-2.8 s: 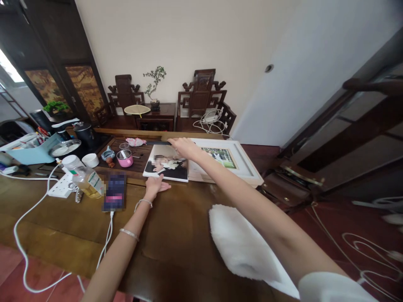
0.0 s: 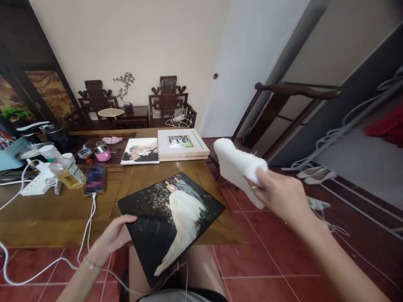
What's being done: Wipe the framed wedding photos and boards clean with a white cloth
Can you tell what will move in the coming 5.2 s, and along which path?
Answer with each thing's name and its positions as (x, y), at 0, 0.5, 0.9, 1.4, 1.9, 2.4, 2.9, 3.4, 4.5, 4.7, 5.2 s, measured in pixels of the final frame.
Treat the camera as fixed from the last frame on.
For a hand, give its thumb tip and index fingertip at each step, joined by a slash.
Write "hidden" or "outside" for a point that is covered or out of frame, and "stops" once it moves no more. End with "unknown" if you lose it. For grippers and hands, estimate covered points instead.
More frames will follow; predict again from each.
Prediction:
dark wedding photo board: (171, 220) (168, 199) (169, 200) stops
white cloth: (239, 169) (199, 182) (204, 157) (192, 174) (191, 173) (190, 174) (193, 179) (194, 203) (189, 178) (196, 203) (185, 168)
left hand: (137, 219)/(139, 218) (140, 197)/(140, 190) (144, 199)/(138, 198) (143, 197)/(126, 200) (145, 195)/(144, 182) (142, 194)/(143, 182) (143, 195)/(142, 183) (140, 194)/(142, 183) (141, 189)/(143, 180) stops
right hand: (251, 182)/(250, 184) (214, 197)/(200, 190) (214, 176)/(197, 168) (202, 190)/(182, 183) (201, 189)/(180, 181) (201, 192)/(180, 185) (205, 197)/(183, 189) (210, 227)/(186, 222) (200, 196)/(178, 191) (214, 227)/(188, 222) (193, 181)/(175, 176)

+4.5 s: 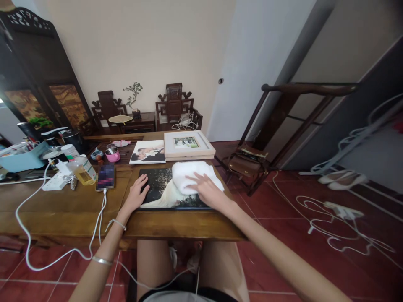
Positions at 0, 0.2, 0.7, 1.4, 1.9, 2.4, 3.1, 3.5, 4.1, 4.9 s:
white cloth: (195, 177) (203, 201) (192, 167) (195, 171) (207, 204) (191, 168) (191, 185) (184, 172) (179, 168) (174, 170)
right hand: (206, 193)/(184, 188) (221, 222)/(194, 217) (199, 179)/(181, 174) (204, 185)/(186, 180) (224, 228)/(199, 223) (197, 179)/(181, 175) (199, 202)/(180, 197) (188, 185)/(173, 180) (182, 179)/(167, 174) (176, 183)/(162, 178)

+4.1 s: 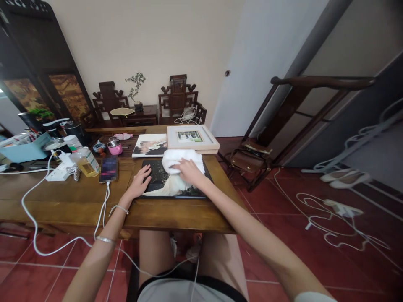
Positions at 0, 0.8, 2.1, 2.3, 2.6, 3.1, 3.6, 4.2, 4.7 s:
white cloth: (183, 161) (178, 164) (180, 188) (186, 170) (157, 160) (196, 160) (199, 161) (207, 191) (194, 159)
right hand: (185, 172)/(170, 168) (179, 176)/(165, 171) (193, 205)/(172, 203) (195, 182)/(177, 176) (159, 168)/(146, 165) (206, 171)/(192, 167) (205, 171)/(190, 166) (223, 212)/(199, 208) (202, 170)/(186, 166)

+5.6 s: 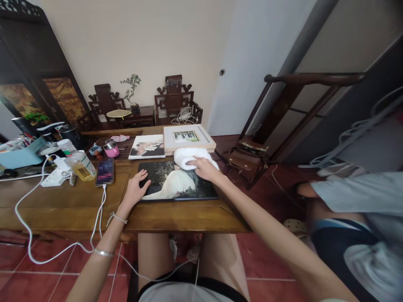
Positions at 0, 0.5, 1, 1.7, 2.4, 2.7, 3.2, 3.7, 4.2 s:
white cloth: (194, 159) (204, 195) (191, 162) (191, 163) (203, 194) (191, 161) (201, 190) (183, 162) (190, 197)
right hand: (200, 169)/(186, 165) (221, 216)/(197, 213) (197, 172)/(182, 169) (199, 174)/(183, 170) (218, 216)/(195, 214) (200, 172)/(184, 169) (214, 210)/(192, 207) (188, 174)/(174, 169) (198, 219)/(180, 214)

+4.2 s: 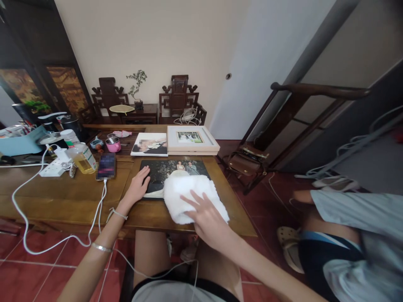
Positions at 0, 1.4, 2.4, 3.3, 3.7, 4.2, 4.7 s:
white cloth: (192, 197) (171, 164) (163, 182) (158, 160) (198, 165) (189, 187) (197, 183)
left hand: (150, 177)/(152, 170) (150, 176)/(152, 169) (138, 169)/(144, 162) (150, 179)/(154, 173) stops
right hand: (199, 219)/(180, 213) (172, 178)/(159, 172) (167, 200)/(152, 199) (159, 169)/(147, 165) (201, 178)/(187, 171) (199, 205)/(180, 200) (202, 202)/(185, 195)

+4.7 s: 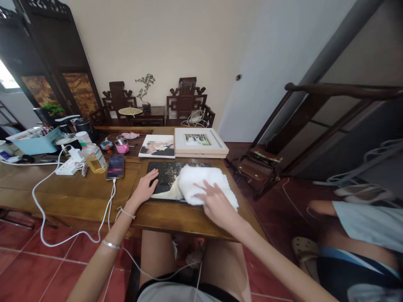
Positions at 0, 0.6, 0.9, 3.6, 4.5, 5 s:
white cloth: (205, 185) (205, 166) (211, 198) (219, 200) (214, 198) (206, 169)
right hand: (210, 205)/(193, 197) (210, 180)/(195, 174) (222, 217)/(203, 217) (227, 212)/(215, 216) (228, 220)/(208, 218) (210, 184)/(195, 178)

